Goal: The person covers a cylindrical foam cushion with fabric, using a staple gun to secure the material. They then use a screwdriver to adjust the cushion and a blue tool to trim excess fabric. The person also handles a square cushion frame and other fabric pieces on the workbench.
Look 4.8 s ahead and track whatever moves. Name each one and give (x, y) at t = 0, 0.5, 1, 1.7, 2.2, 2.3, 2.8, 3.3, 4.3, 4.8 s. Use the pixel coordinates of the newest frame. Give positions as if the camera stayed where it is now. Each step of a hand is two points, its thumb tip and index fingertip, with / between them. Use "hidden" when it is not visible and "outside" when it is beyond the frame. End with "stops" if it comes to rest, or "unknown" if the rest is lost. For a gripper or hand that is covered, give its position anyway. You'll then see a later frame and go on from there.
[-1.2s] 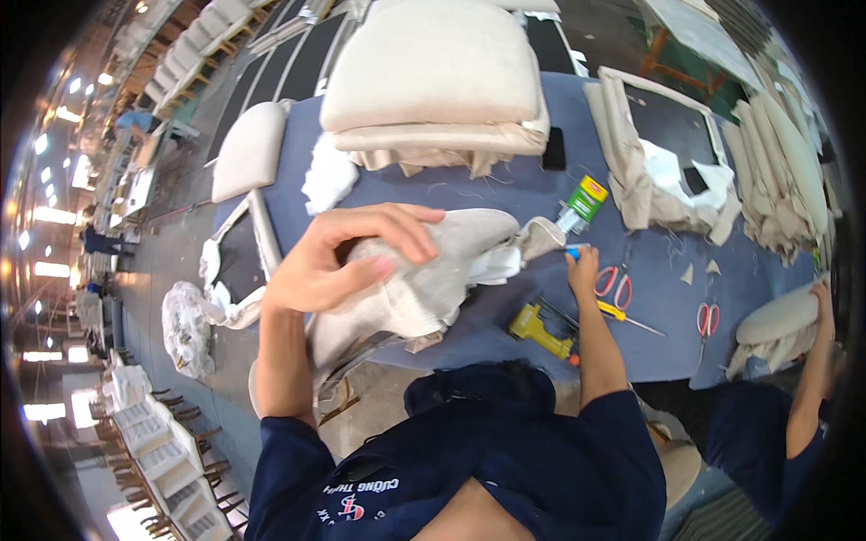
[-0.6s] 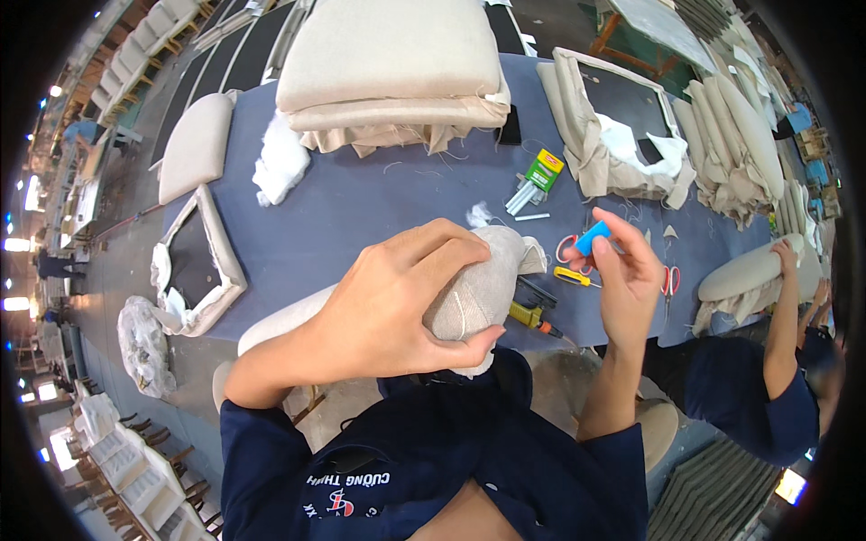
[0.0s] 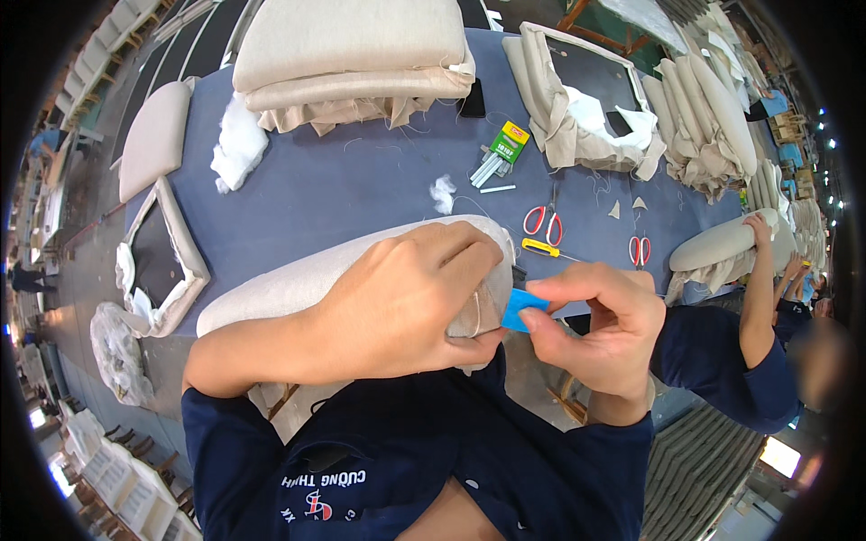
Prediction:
beige fabric-covered cushion with loose edges: (359, 281) (353, 274) (352, 268) (302, 227) (243, 245) (248, 251) (249, 249) (249, 244) hidden hidden
small flat blue tool: (524, 311) (531, 301) (547, 294) (499, 211) stops
left hand: (477, 331)/(497, 257) (488, 327)/(509, 252) (510, 321)/(519, 257) (162, 268)/(180, 214) (97, 311)/(107, 283) (95, 322)/(103, 289) (93, 293)/(107, 255) (98, 293)/(112, 255) unknown
right hand: (527, 314)/(532, 286) (534, 306)/(539, 279) (547, 297)/(551, 274) (512, 225)/(516, 219) (464, 209)/(471, 198) (482, 202)/(490, 193) (536, 247)/(543, 248) (516, 234)/(519, 231) (456, 207)/(459, 200) (458, 227)/(450, 219)

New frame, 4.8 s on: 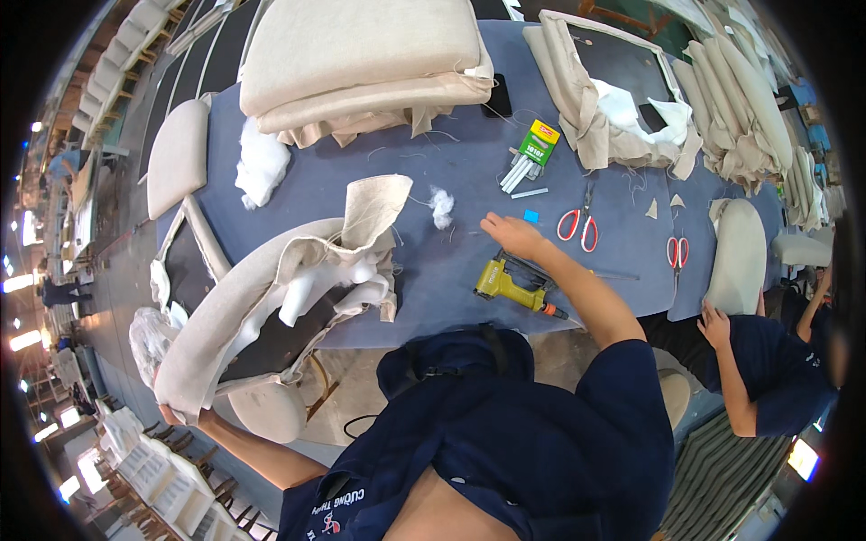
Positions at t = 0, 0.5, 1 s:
beige fabric-covered cushion with loose edges: hidden (267, 289) (363, 235)
small tuft of white stuffing: (441, 207) (485, 233) (410, 74)
right hand: (491, 235)/(482, 227) (483, 222)/(482, 219) (437, 98)/(426, 75)

